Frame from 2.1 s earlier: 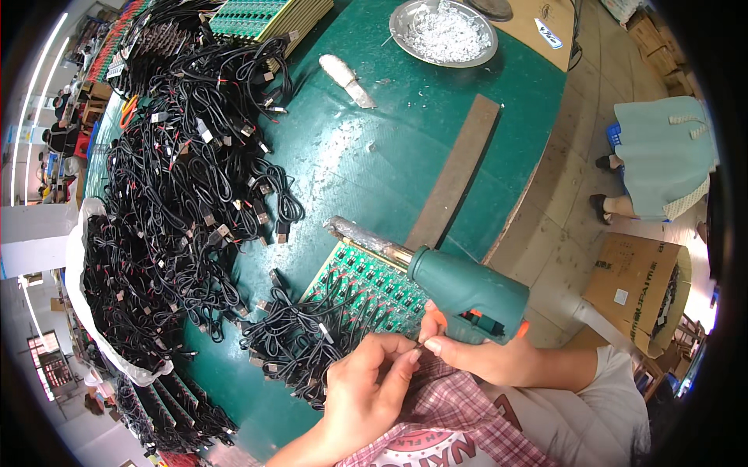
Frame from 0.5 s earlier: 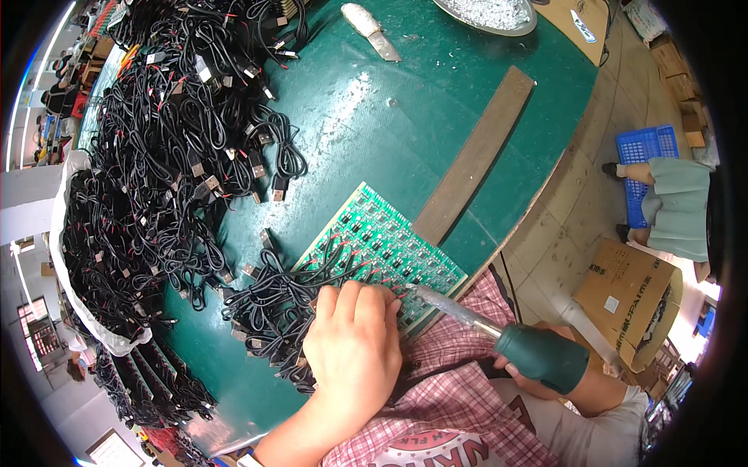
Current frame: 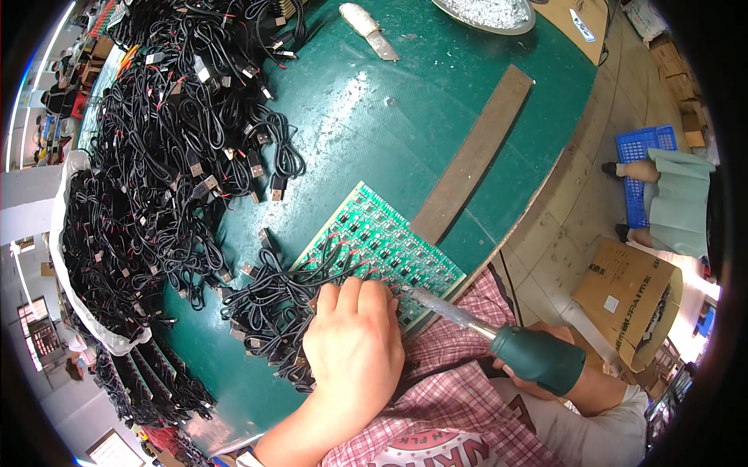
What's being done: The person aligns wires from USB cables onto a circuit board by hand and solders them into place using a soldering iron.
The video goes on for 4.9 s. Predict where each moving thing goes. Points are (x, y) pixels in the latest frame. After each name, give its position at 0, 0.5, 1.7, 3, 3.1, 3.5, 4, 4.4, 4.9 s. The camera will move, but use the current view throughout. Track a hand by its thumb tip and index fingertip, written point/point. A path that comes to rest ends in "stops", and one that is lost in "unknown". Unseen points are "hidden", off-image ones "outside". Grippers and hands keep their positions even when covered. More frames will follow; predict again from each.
green soldering gun: (517, 348) (520, 348) (518, 353) (532, 317) (539, 310) (540, 306) (513, 276) (502, 308) (529, 290)
coiled black USB cable: (280, 147) (280, 147) (280, 147) (280, 147) (280, 147) (241, 156) (402, 388) (427, 376) (395, 392)
right hand: (506, 362)/(501, 356) (498, 382)/(502, 347) (510, 370)/(503, 360) (500, 353)/(500, 340) (508, 345)/(506, 335) (513, 343)/(510, 334) (465, 338)/(465, 301) (470, 352)/(464, 327) (490, 346)/(488, 323)

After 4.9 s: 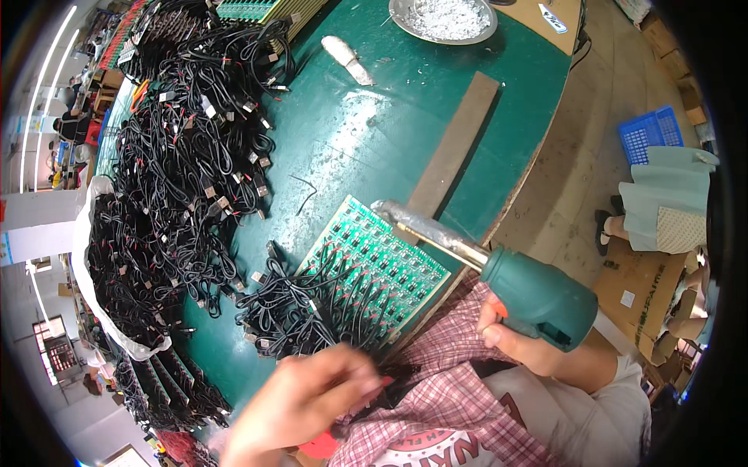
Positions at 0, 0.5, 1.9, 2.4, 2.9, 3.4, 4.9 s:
green soldering gun: (514, 284) (522, 339) (523, 347) (524, 352) (527, 346) (525, 342) (471, 266)
coiled black USB cable: (383, 388) (395, 382) (393, 323) (395, 324) (395, 326) (394, 325) hidden
left hand: (357, 381)/(355, 378) (386, 312)/(376, 312) (393, 311)/(380, 317) (401, 310)/(386, 320) (398, 309)/(384, 317) (396, 312)/(382, 318) (274, 164)/(290, 134)
right hand: (480, 343)/(475, 320) (500, 370)/(490, 357) (506, 385)/(501, 356) (519, 370)/(508, 366) (512, 376)/(503, 365) (510, 370)/(499, 361) (474, 317)/(467, 308)

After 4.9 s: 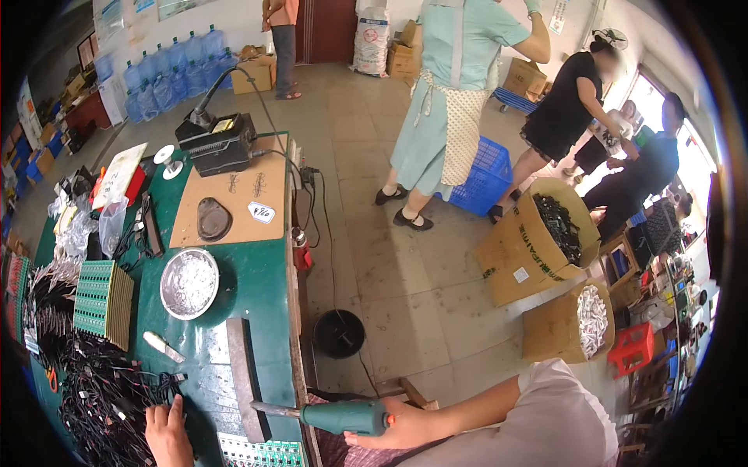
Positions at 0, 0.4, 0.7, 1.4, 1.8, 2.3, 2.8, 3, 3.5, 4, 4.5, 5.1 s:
green soldering gun: (327, 417) (337, 417) (341, 423) (370, 415) (401, 418) (340, 446) (311, 447) (312, 446) (368, 436) (425, 427) (428, 425) (432, 420)
left hand: (176, 419)/(171, 397) (168, 413)/(165, 406) (153, 414)/(153, 405) outside outside outside outside outside outside stops
right hand: (355, 441)/(351, 439) (360, 444)/(346, 422) (376, 443)/(377, 430) (384, 446)/(365, 434) (409, 446)/(399, 444) outside/(336, 458) outside/(311, 458) outside (372, 460)/(361, 456) (430, 438)/(419, 440) (436, 440)/(421, 436) (449, 448)/(421, 430)

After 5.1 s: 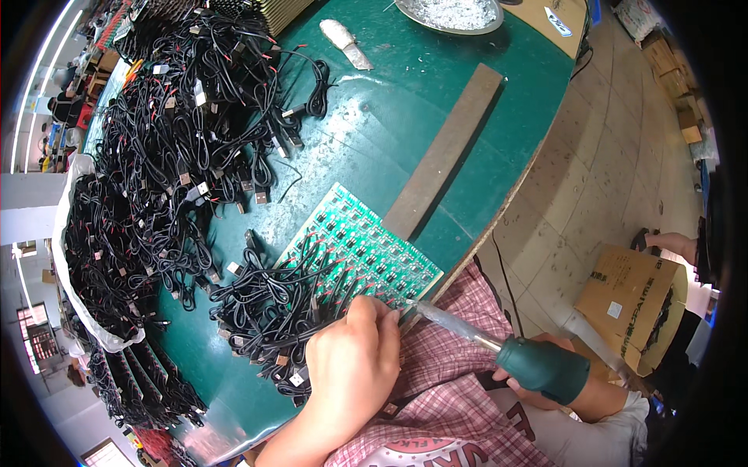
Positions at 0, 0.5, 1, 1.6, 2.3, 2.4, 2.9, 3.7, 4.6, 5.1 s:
green soldering gun: (522, 358) (517, 364) (523, 359) (526, 339) (485, 228) (499, 231) (529, 232) (422, 255) (472, 263) (485, 312)
coiled black USB cable: hidden hidden hidden hidden hidden hidden (211, 125) (371, 341) (319, 302) (321, 287)
left hand: (395, 314)/(379, 321) (395, 317)/(380, 321) (395, 317)/(380, 320) (391, 327)/(381, 316) (373, 364)/(341, 302) (299, 278)/(280, 235) (187, 113)/(192, 106) (375, 314)/(368, 309) (328, 244)/(324, 252) (329, 227)/(319, 234)
right hand: (501, 398)/(506, 359) (507, 378)/(500, 369) (511, 372)/(505, 373) (504, 370)/(499, 356) (450, 296)/(444, 253) (457, 297)/(456, 254) (483, 302)/(488, 251) (396, 303)/(394, 284) (420, 336)/(415, 304) (470, 333)/(461, 328)

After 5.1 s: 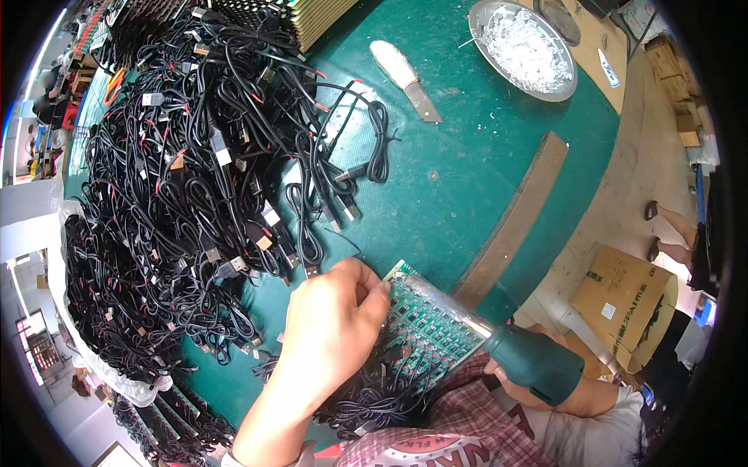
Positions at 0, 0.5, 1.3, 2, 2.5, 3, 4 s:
green soldering gun: (512, 350) (518, 349) (514, 356) (539, 325) (529, 300) (545, 291) (591, 280)
coiled black USB cable: (376, 350) (377, 351) (381, 357) (383, 356) (356, 349) hidden hidden
coiled black USB cable: (378, 142) (378, 142) (378, 142) (378, 142) (378, 142) (378, 142) (458, 239)
left hand: (380, 290)/(367, 294) (381, 290)/(368, 293) (384, 293)/(371, 297) (385, 292)/(370, 295) (404, 403)/(393, 365) (324, 165)/(321, 143) (462, 191)/(428, 183)
right hand: (498, 367)/(491, 365) (499, 369)/(495, 366) (502, 377)/(495, 368) (496, 372)/(492, 352) (492, 351)/(500, 323) (501, 340)/(504, 314) (547, 317)/(556, 286)

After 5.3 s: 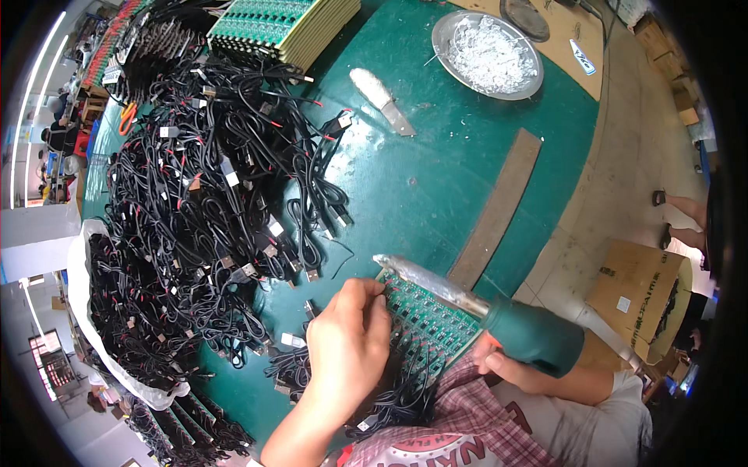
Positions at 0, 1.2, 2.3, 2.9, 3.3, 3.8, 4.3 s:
green soldering gun: (513, 326) (462, 323) (520, 345) (519, 349) (518, 351) (522, 351) (517, 350)
coiled black USB cable: (386, 356) (418, 391) (388, 359) (403, 370) stops
left hand: (375, 300)/(371, 297) (428, 347)/(430, 347) (382, 299)/(373, 302) (389, 297)/(378, 302) unknown
right hand: (474, 368)/(473, 350) (439, 358)/(444, 339) (497, 368)/(490, 360) (505, 367)/(499, 363) stops

